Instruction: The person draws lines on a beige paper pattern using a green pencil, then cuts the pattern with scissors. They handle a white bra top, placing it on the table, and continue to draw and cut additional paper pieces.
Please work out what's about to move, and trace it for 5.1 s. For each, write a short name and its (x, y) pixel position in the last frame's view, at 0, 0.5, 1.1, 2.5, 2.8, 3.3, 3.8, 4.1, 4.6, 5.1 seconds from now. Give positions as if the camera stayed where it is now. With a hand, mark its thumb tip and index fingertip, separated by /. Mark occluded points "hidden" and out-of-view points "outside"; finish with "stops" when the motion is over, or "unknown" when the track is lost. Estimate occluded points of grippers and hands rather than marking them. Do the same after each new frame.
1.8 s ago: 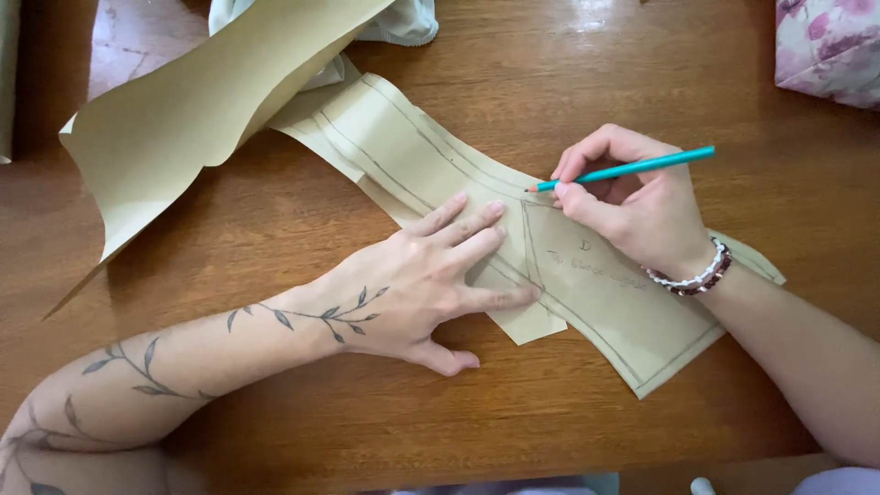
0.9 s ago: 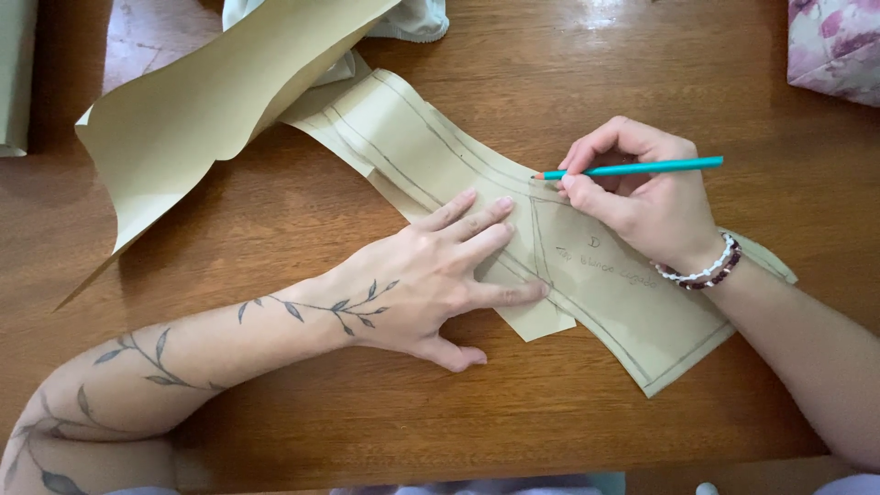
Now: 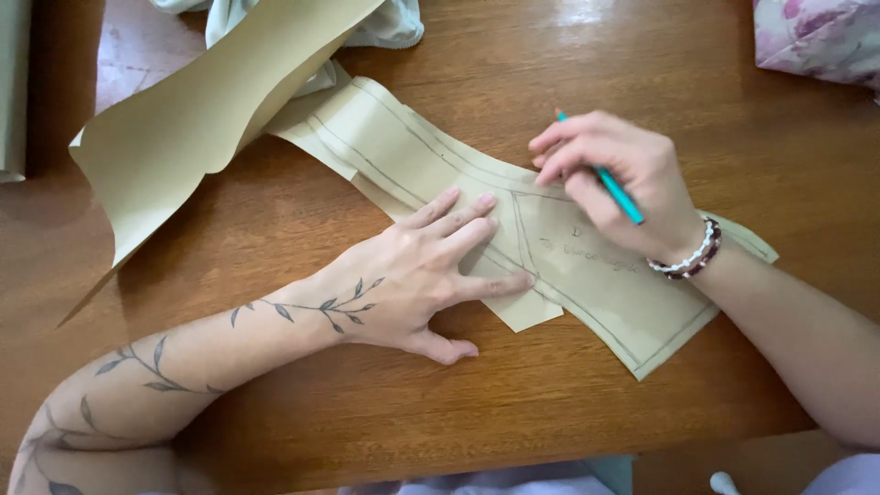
green pencil: (602, 172) (625, 141) (667, 169) (626, 252) (612, 278) (613, 275) (597, 300) (581, 334) (559, 371) (577, 329)
beige pattern piece with outline and writing: (557, 237) (587, 198) (656, 132) stops
plain beige notched pattern piece: (401, 212) (448, 200) (478, 208) (467, 205) stops
left hand: (476, 358)/(530, 281) (469, 373)/(510, 303) (472, 341)/(504, 247) (459, 358)/(513, 223) (459, 360)/(513, 226) (457, 364)/(512, 227) (455, 361)/(511, 223) stops
right hand: (567, 166)/(544, 187) (571, 193)/(554, 158) (681, 166)/(634, 147) (586, 248)/(600, 247) (570, 275)/(581, 277) (569, 268)/(584, 274) (553, 299)/(567, 300) (545, 332)/(551, 335) (528, 362)/(535, 374) (541, 330)/(550, 334)

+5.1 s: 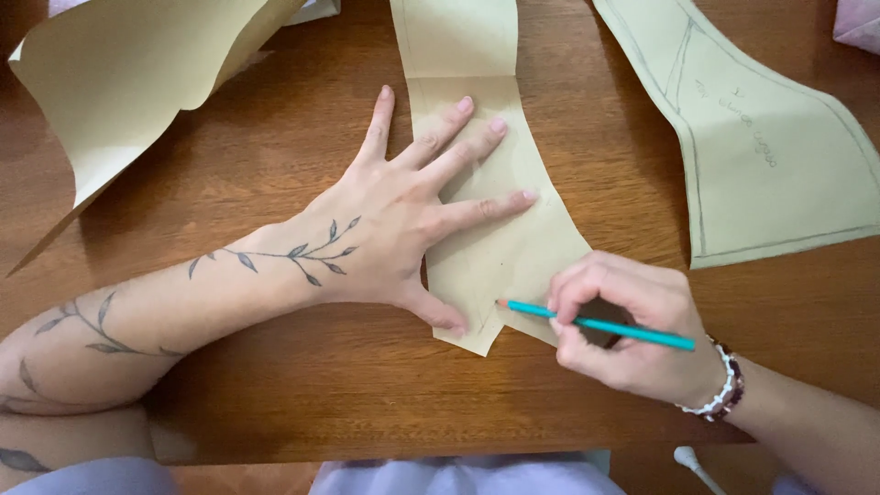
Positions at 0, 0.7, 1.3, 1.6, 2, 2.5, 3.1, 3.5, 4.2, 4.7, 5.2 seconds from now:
green pencil: (597, 325) (633, 267) (672, 247) (627, 330) (589, 331) (582, 328) (586, 331) stops
right hand: (556, 321)/(567, 327) (586, 260)/(601, 265) (627, 227)/(641, 229) (568, 318)/(575, 322) (534, 336)/(537, 338) stops

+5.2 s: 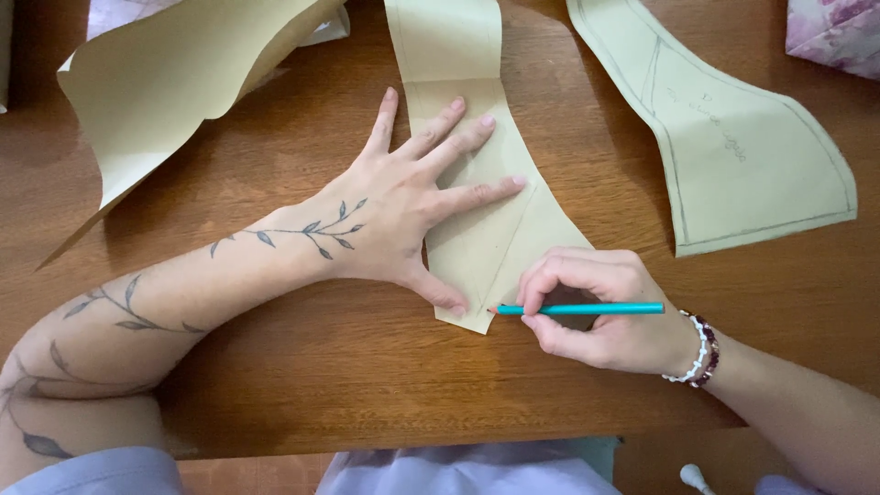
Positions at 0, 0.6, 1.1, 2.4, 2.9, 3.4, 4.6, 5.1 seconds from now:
green pencil: (576, 309) (577, 313) (589, 305) (584, 312) (613, 263) (614, 262) (640, 217) (639, 221)
right hand: (529, 317)/(533, 317) (528, 322)/(536, 323) (534, 310)/(543, 314) (534, 318)/(538, 321) (556, 265)/(566, 265) (558, 265)/(566, 267) (584, 214)/(596, 216) (580, 218)/(592, 215)

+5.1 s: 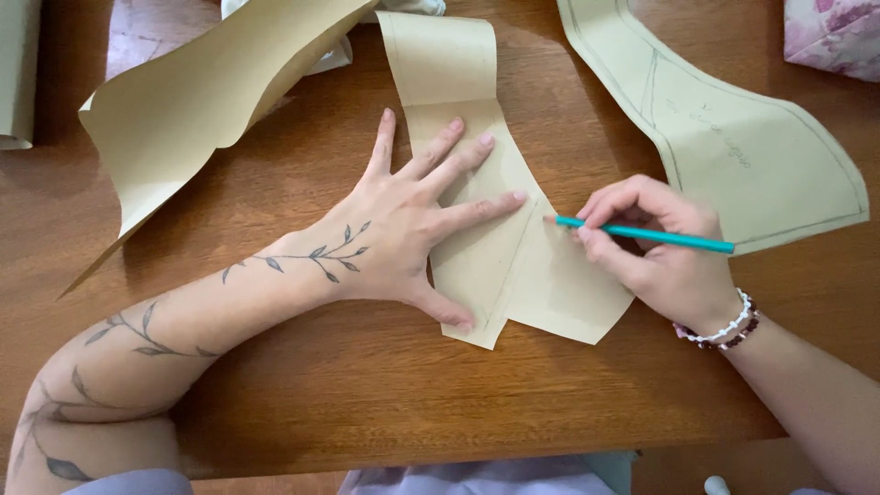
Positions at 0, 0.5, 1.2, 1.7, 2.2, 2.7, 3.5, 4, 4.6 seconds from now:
green pencil: (639, 234) (634, 239) (617, 279) (603, 312) (582, 348) (604, 303) (646, 226) (764, 197) (761, 167)
plain beige notched pattern piece: (480, 180) (480, 180) (480, 180) (480, 180) (480, 180) (483, 184) (518, 227) (526, 232) (526, 232)
left hand: (466, 334)/(522, 197) (468, 333)/(520, 198) (469, 336)/(519, 198) (466, 333)/(519, 197) (469, 334)/(519, 198) (491, 338)/(530, 194) (522, 317)/(510, 279) (502, 493)/(447, 444) (500, 350)/(439, 344)
right hand: (580, 232)/(592, 229) (577, 237)/(589, 236) (563, 282)/(570, 281) (550, 314)/(559, 315) (531, 345)/(547, 359) (561, 288)/(531, 281) (575, 243)/(582, 185) (775, 176)/(696, 153) (747, 129)/(702, 128)

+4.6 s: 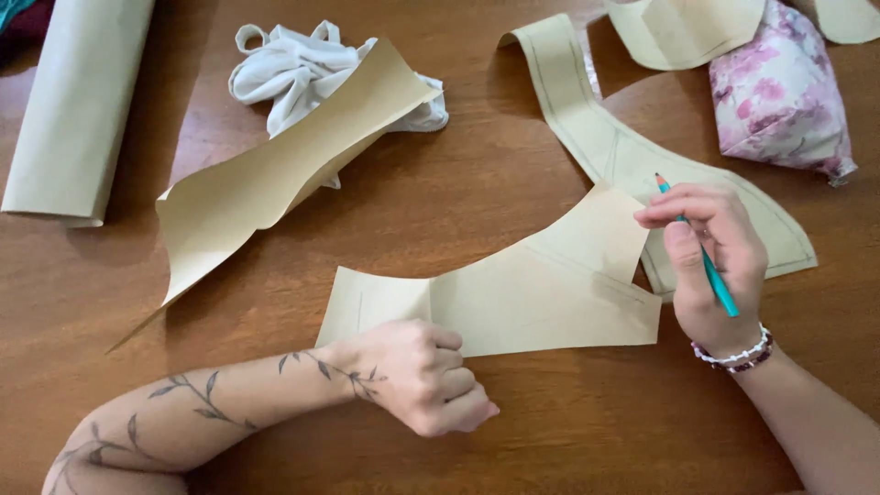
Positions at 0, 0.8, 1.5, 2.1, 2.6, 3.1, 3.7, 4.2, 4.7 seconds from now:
green pencil: (697, 247) (720, 236) (735, 227) (835, 213) (725, 256) (706, 242) (687, 165) (678, 170) (687, 176)
curled beige paper offcut: (272, 179) (272, 179) (272, 179) (272, 179) (272, 179) (272, 179) (272, 179) (272, 173) (256, 83)
left hand: (498, 405)/(443, 399) (497, 408)/(443, 399) (498, 408)/(445, 397) (502, 394)/(446, 388) (472, 351)/(418, 352) (236, 143)/(228, 146) (339, 198)/(329, 174) (227, 135)/(226, 134) (216, 104)/(223, 96)
right hand: (680, 219)/(650, 217) (656, 241)/(670, 230) (691, 238)/(672, 230) (782, 194)/(766, 187) (692, 199)/(669, 190) (668, 219)/(674, 198) (684, 207)/(688, 185) (684, 220)/(689, 186) (651, 232)/(652, 211)

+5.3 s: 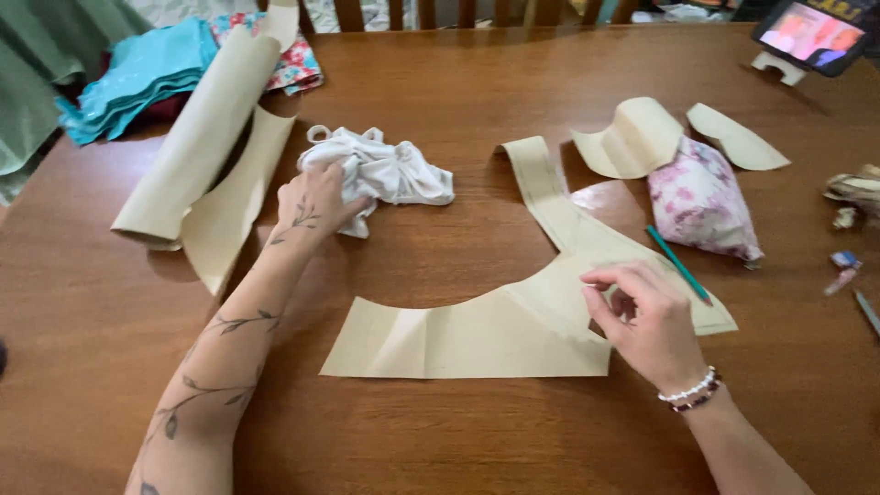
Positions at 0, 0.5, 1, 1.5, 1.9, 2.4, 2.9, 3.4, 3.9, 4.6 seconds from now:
white bra top: (378, 172) (399, 192) (441, 235) (418, 215) (431, 284) (466, 179) (451, 141) (476, 247) (466, 265) (368, 176)
left hand: (367, 201)/(340, 187) (357, 133)/(372, 135) (401, 189)/(415, 152) (355, 162)/(355, 145) (443, 242)/(462, 211) (325, 147)/(349, 166) (265, 99)/(272, 94) (415, 254)/(412, 243) (477, 251)/(492, 255) (379, 163)/(430, 132)
right hand: (586, 286)/(586, 278) (571, 274)/(571, 269) (471, 169)/(444, 155) (523, 225)/(508, 191) (467, 252)/(463, 209) (594, 137)/(572, 132) (611, 140)/(614, 93) (533, 189)/(526, 164) (488, 233)/(491, 194) (423, 308)/(420, 239)

